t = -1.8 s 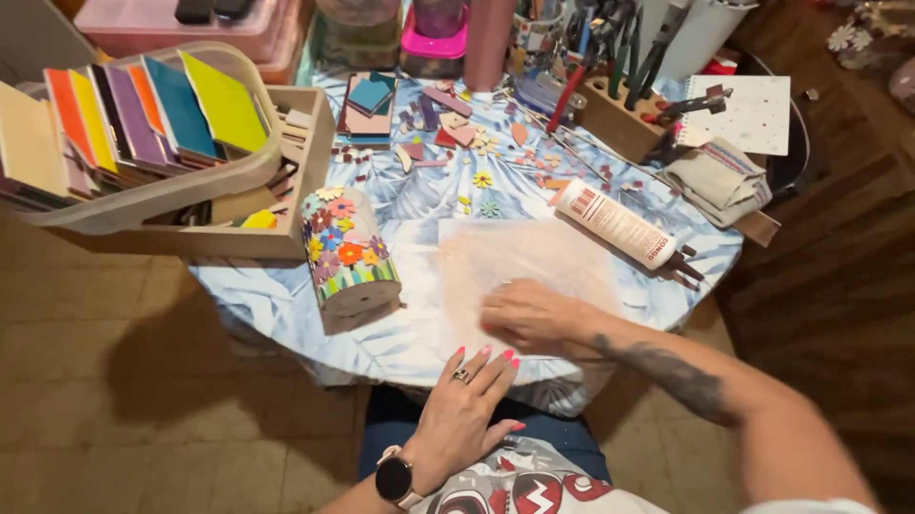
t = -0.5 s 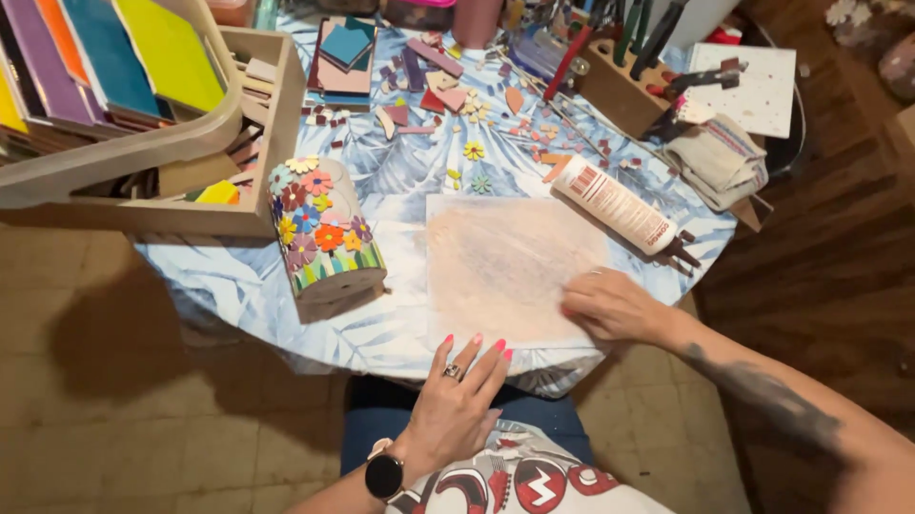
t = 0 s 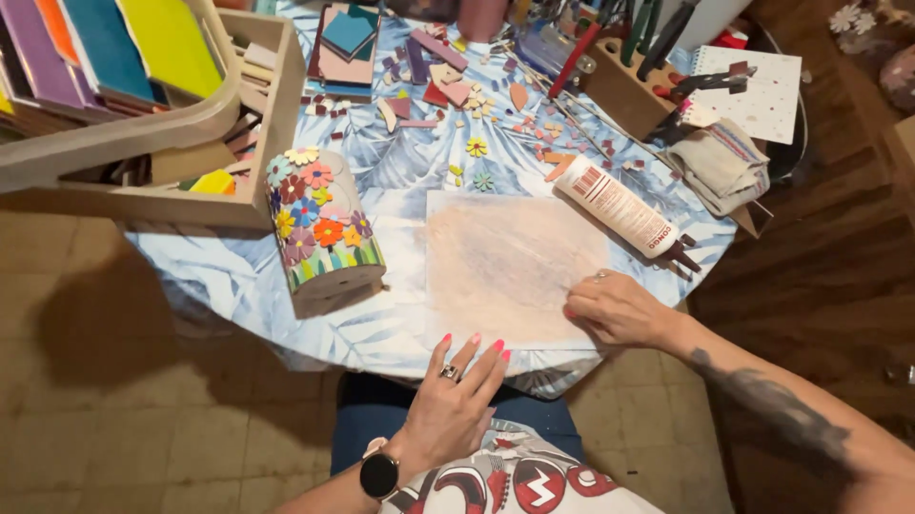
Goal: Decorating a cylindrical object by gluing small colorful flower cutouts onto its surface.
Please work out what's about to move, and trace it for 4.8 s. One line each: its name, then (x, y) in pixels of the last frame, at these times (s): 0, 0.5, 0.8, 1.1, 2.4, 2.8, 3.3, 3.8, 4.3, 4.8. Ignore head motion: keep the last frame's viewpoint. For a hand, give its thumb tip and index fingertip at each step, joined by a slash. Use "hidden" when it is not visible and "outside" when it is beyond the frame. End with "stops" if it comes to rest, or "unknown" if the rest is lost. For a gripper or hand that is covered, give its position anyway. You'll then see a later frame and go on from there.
tiny yellow-green mosaic piece: hidden hidden hidden (521, 326) hidden hidden hidden (497, 310) (497, 314) hidden
left hand: (495, 415)/(507, 363) (498, 416)/(506, 362) (512, 347)/(514, 307) (514, 342)/(524, 310) (511, 409)/(507, 353) (510, 409)/(505, 349) (517, 419)/(507, 350) (486, 328)/(495, 286) (494, 326)/(501, 296) (490, 330)/(495, 305)
right hand: (563, 316)/(572, 318) (594, 318)/(607, 320) (539, 317)/(547, 337) (529, 321)/(534, 338) (441, 265)/(448, 267) (523, 336)/(539, 340) (591, 342)/(596, 336) (506, 307)/(498, 325) stops

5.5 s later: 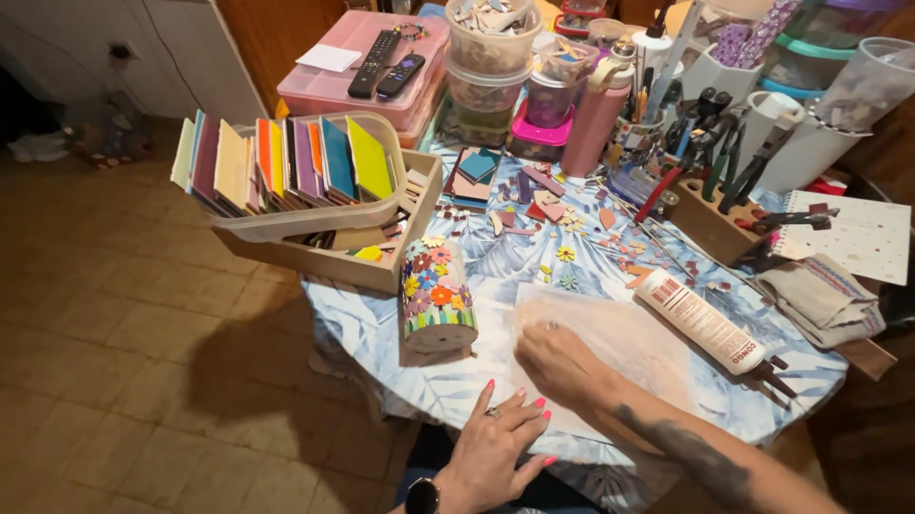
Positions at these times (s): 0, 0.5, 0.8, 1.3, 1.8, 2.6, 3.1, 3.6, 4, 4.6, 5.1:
left hand: (549, 459)/(549, 421) (546, 380)/(547, 342) (537, 373)/(547, 342) (541, 372)/(544, 355) (550, 417)/(547, 393) (551, 480)/(544, 419) (546, 482)/(544, 419) (545, 380)/(550, 342) (541, 374)/(546, 353) (550, 453)/(549, 414) (554, 462)/(547, 411)
right hand: (520, 353)/(533, 360) (572, 356)/(579, 368) (555, 360)/(555, 375) (553, 356)/(552, 378) (582, 392)/(596, 403) (605, 423)/(622, 428) (550, 393)/(559, 392) (565, 361)/(570, 376) (552, 358)/(554, 375) (572, 406)/(579, 410) (635, 408)/(640, 409)

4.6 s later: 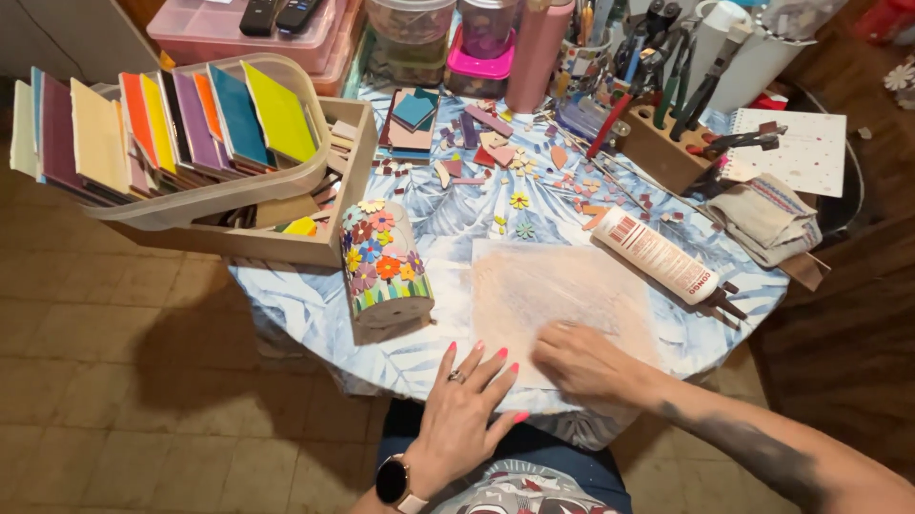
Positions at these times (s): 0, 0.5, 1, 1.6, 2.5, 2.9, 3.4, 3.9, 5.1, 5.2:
tiny yellow-green mosaic piece: hidden hidden (522, 289) (521, 302) (547, 316) (539, 328) (529, 345) (526, 343) hidden hidden
left hand: (520, 413)/(516, 373) (525, 422)/(514, 370) (499, 301)/(514, 270) (516, 307)/(524, 288) (543, 326)/(549, 307) (508, 398)/(516, 365) (519, 359)/(529, 327) (522, 355)/(527, 334) (515, 396)/(513, 363) (530, 370)/(533, 331)
right hand: (539, 360)/(546, 363) (600, 354)/(606, 353) (531, 301)/(534, 322) (528, 302)/(528, 327) (553, 313)/(544, 331) (495, 306)/(504, 314) (541, 345)/(539, 356) (534, 341)/(536, 360) (611, 360)/(616, 361) (572, 340)/(579, 349)

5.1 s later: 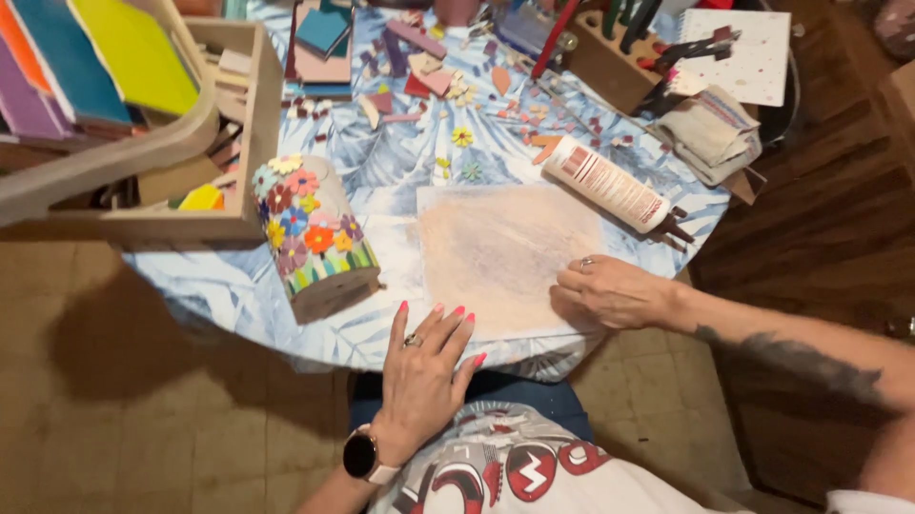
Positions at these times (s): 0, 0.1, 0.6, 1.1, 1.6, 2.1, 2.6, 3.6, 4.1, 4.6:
tiny yellow-green mosaic piece: hidden hidden (503, 290) hidden hidden hidden (510, 297) (509, 307) (513, 315) (512, 319)
left hand: (478, 356)/(472, 322) (491, 332)/(489, 292) (501, 301)/(506, 275) (476, 327)/(483, 300) (466, 368)/(469, 336) (480, 349)/(480, 323) (508, 310)/(513, 285) (519, 331)/(514, 301) (516, 328)/(511, 317) (503, 334)/(509, 314)
right hand: (569, 301)/(573, 300) (530, 292)/(538, 299) (511, 288)/(500, 304) (486, 290)/(489, 299) (478, 312)/(494, 309) (546, 295)/(556, 296) (517, 292)/(515, 310) (513, 307)/(491, 296) (516, 319)/(493, 310) (520, 320)/(496, 321)

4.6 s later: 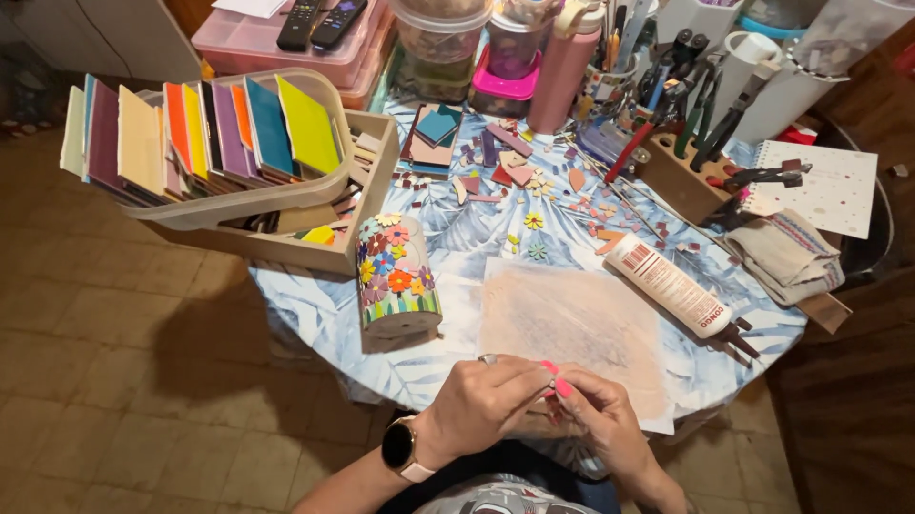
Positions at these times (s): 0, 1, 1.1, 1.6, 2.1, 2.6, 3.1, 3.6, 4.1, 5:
white glue bottle with dark nozzle: (669, 286) (786, 259) (835, 304) (820, 338) (823, 348) (749, 271) (689, 295) stops
tiny yellow-green mosaic piece: (553, 383) (557, 363) (564, 366) (573, 379) (572, 376) (570, 384) (499, 347) (472, 341) (461, 335) (404, 238)
left hand: (543, 391)/(551, 374) (556, 371)/(549, 363) (563, 374)/(557, 366) (569, 384)/(558, 382) (570, 384)/(560, 384) (574, 391)/(562, 388) (488, 350)/(496, 347) (470, 349)/(480, 342) (459, 346)/(471, 355) (348, 262)/(359, 259)
right hand: (561, 387)/(539, 385) (715, 312)/(731, 295) (751, 355)/(758, 302) (723, 382)/(755, 318) (721, 387)/(757, 328) (697, 324)/(733, 293) (523, 360)/(529, 337) (470, 343)/(470, 328) (452, 335)/(461, 324) (405, 243)/(411, 234)

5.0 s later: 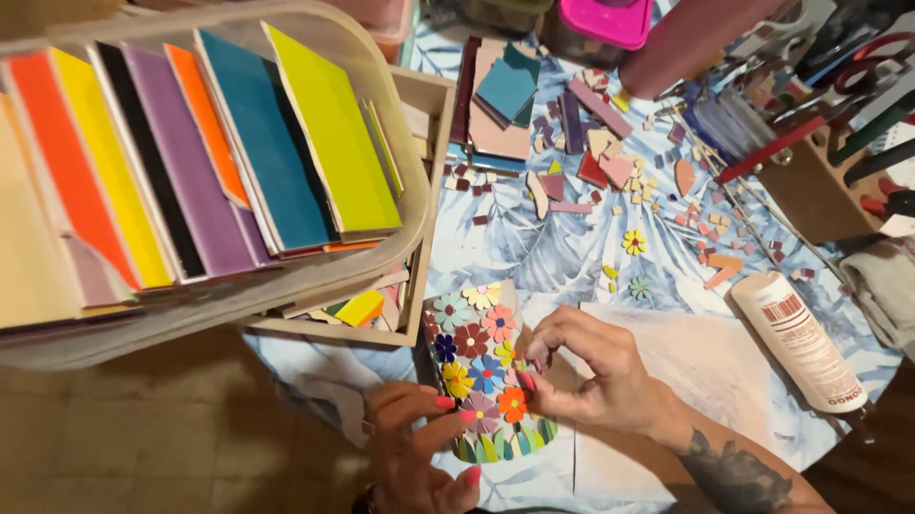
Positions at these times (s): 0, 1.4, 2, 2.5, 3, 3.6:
left hand: (470, 472)/(463, 421) (485, 486)/(482, 434) outside/(670, 485) outside/(914, 505) outside outside
right hand: (524, 376)/(531, 359) (534, 378)/(528, 352) outside outside outside outside

